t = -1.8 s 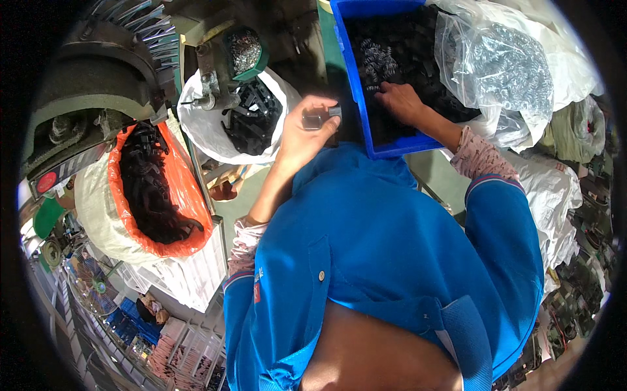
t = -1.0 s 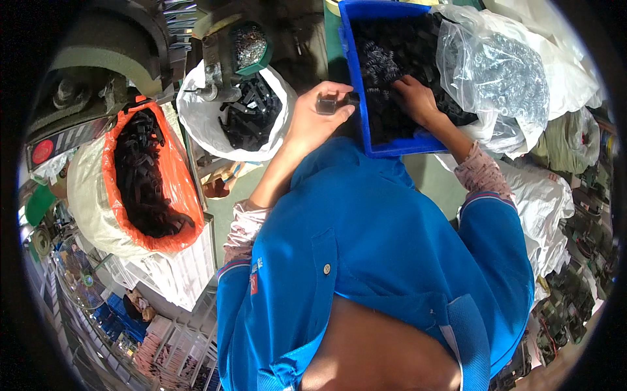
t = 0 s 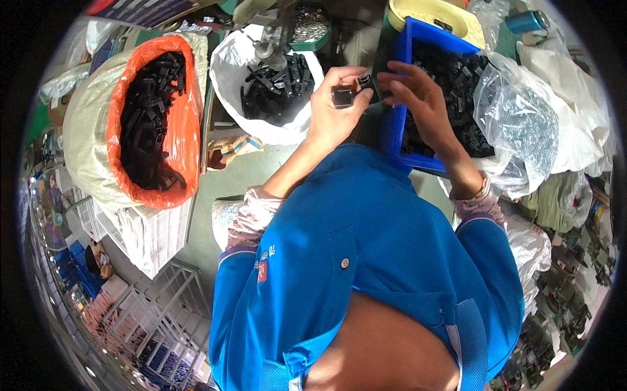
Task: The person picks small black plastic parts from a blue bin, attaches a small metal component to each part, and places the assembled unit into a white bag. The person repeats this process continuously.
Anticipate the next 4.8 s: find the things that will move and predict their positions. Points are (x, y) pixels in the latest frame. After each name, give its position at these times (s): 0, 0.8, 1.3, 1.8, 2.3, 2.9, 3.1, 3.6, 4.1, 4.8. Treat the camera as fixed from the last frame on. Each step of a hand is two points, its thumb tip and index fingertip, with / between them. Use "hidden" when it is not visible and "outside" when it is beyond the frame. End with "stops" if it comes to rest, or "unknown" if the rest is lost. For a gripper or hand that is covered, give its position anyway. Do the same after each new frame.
curved black plastic handle: (342, 97) (315, 81) (332, 118) (342, 116) (345, 114) (356, 115) (360, 120) (336, 132) (359, 106) (301, 94)
small black plastic block: (366, 84) (363, 68) (372, 64) (373, 76) (369, 84) hidden hidden hidden hidden hidden
small metal spring: (363, 81) (346, 70) (360, 77) (366, 89) hidden hidden hidden hidden hidden hidden
black plastic hinge piece: hidden hidden hidden hidden hidden hidden hidden hidden (437, 91) (338, 80)
left hand: (371, 94)/(364, 71) (341, 76)/(336, 74) (352, 103)/(354, 84) (361, 111)/(363, 90) (362, 109)/(362, 93) (367, 117)/(353, 108) (370, 122)/(355, 125) (344, 126)/(330, 134) (368, 107)/(351, 109) (311, 106)/(293, 107)
right hand: (391, 88)/(384, 73) (373, 70)/(365, 60) (387, 58)/(380, 54) (384, 71)/(378, 65) (381, 78)/(376, 74) (380, 104)/(372, 103) (409, 52)/(402, 53) (428, 23)/(431, 19) (435, 98)/(435, 86) (347, 82)/(343, 70)

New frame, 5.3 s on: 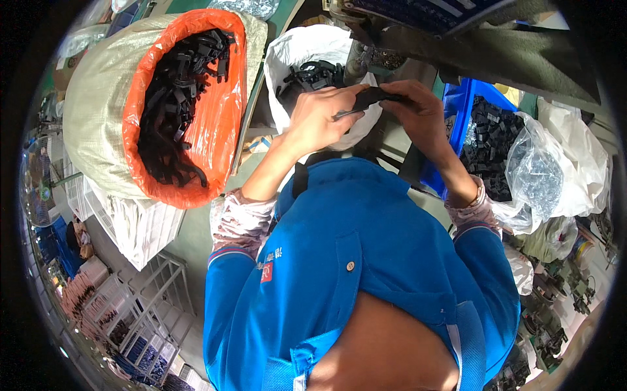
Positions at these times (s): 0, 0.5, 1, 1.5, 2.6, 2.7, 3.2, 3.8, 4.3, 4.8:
curved black plastic handle: (359, 102) (351, 61) (350, 66) (351, 60) hidden hidden hidden hidden hidden hidden
black plastic hinge piece: (395, 98) (383, 63) (380, 63) (379, 62) hidden hidden hidden hidden hidden hidden
curved black plastic handle: hidden hidden hidden hidden (183, 93) (190, 104) (317, 122) (414, 158) (429, 168) (416, 158)
small black plastic block: hidden hidden hidden hidden hidden hidden hidden hidden (443, 178) (440, 161)
left hand: (356, 113)/(351, 105) (352, 73)/(359, 48) (346, 79)/(338, 66) (346, 75)/(341, 63) (182, 93)/(178, 91) (194, 104)/(195, 96) (335, 122)/(326, 118) (427, 169)/(427, 162) (441, 180)/(442, 169) (435, 164)/(435, 151)
right hand: (386, 102)/(384, 88) (377, 72)/(380, 57) (387, 68)/(384, 53) (387, 55)/(388, 40) (400, 60)/(398, 59) (381, 59)/(376, 57) (353, 60)/(356, 55) (437, 177)/(440, 173) (443, 184)/(442, 187) (443, 147)/(442, 147)

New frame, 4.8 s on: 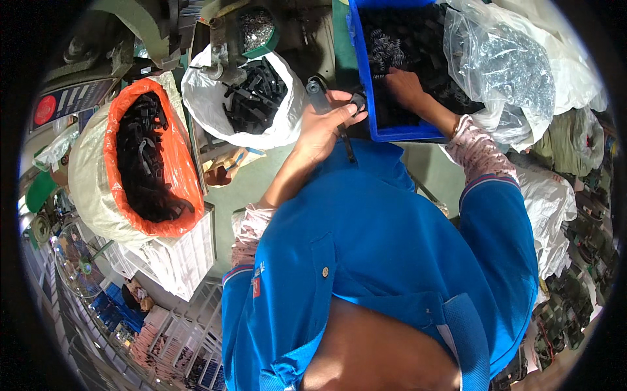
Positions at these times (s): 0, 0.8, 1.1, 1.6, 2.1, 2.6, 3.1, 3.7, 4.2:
curved black plastic handle: (328, 111) (325, 101) (315, 96) (302, 93) (290, 85) (261, 89) (278, 120) (294, 126) (305, 121)
small black plastic block: (359, 101) (355, 98) (345, 93) (339, 88) (335, 85) (313, 81) (308, 75) (315, 71) (319, 87)
small metal spring: hidden (360, 93) (340, 84) (332, 80) (322, 85) (299, 87) (297, 84) (305, 87) hidden
left hand: (352, 107)/(350, 93) (353, 110)/(349, 93) (343, 106)/(336, 83) (330, 99)/(325, 81) (316, 88)/(315, 81) (290, 85)/(291, 84) (261, 96)/(273, 89) (296, 111)/(303, 95) (310, 108)/(315, 93)
right hand: (392, 83)/(392, 84) (368, 92)/(366, 89) (353, 85)/(346, 79) (354, 87)/(343, 84) (347, 90)/(343, 75) (321, 85)/(316, 70) (318, 64)/(308, 62) (322, 62)/(318, 58) (325, 84)/(323, 80)

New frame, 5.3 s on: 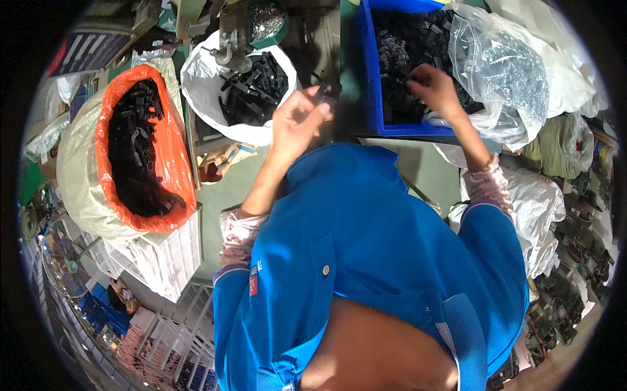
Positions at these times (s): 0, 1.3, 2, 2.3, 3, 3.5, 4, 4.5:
curved black plastic handle: (317, 102) (232, 83) (218, 54) (224, 54) (221, 56) (218, 57) hidden hidden
black plastic hinge piece: (411, 86) (263, 54) (247, 34) (255, 33) (244, 33) (245, 33) hidden hidden
left hand: (323, 106)/(314, 113) (237, 92)/(221, 99) (217, 65)/(211, 43) (221, 66)/(217, 47) (221, 67)/(208, 67) (219, 69)/(204, 69) (244, 101)/(239, 88) (145, 146)/(135, 142)
right hand: (411, 82)/(410, 73) (260, 66)/(253, 52) (248, 43)/(244, 30) (248, 42)/(248, 32) (242, 42)/(246, 39) (240, 42)/(241, 35) (295, 19)/(291, 2) (309, 14)/(304, 12)

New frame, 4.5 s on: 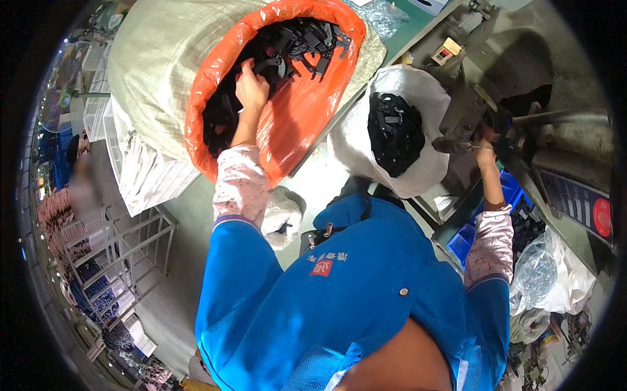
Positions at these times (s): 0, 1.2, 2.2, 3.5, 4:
curved black plastic handle: (263, 66) (415, 171) (468, 242) (470, 213) (460, 202)
small black plastic block: hidden hidden (472, 254) (479, 224) (478, 204)
small metal spring: hidden hidden hidden (484, 226) (475, 201)
left hand: (263, 72)/(257, 57) (414, 177)/(422, 157) (468, 253)/(474, 244) (472, 231)/(478, 218) (473, 206)/(474, 200)
right hand: (480, 132)/(478, 126) (459, 141)/(461, 136) (478, 262)/(478, 254) (483, 236)/(486, 228) (486, 213)/(482, 199)

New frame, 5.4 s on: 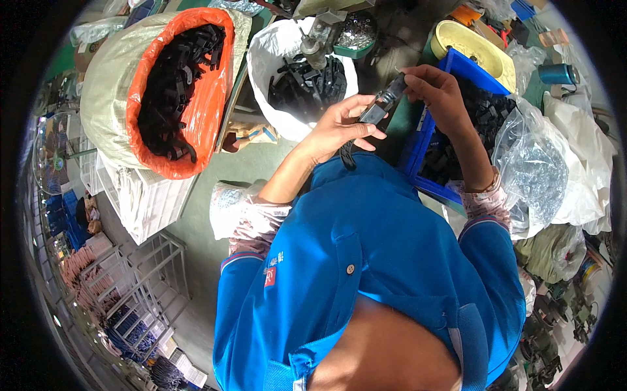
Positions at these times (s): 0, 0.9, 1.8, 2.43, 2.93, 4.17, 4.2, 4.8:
curved black plastic handle: (362, 125) (375, 112) (348, 106) (334, 80) (301, 67) (303, 39) (303, 39) (308, 48)
black plastic hinge piece: hidden hidden hidden (372, 71) (332, 56) (332, 39) stops
left hand: (374, 126)/(380, 100) (385, 117)/(376, 99) (358, 107)/(344, 112) (341, 92)/(327, 91) (302, 76)/(287, 74) (293, 51)/(294, 42) (293, 50)/(294, 42) (296, 64)/(299, 54)
right hand: (409, 79)/(401, 72) (397, 99)/(396, 98) (464, 60)/(468, 56) (373, 80)/(371, 63) (336, 62)/(331, 50) (379, 36)/(372, 30) (378, 38)/(371, 33) (385, 47)/(388, 39)

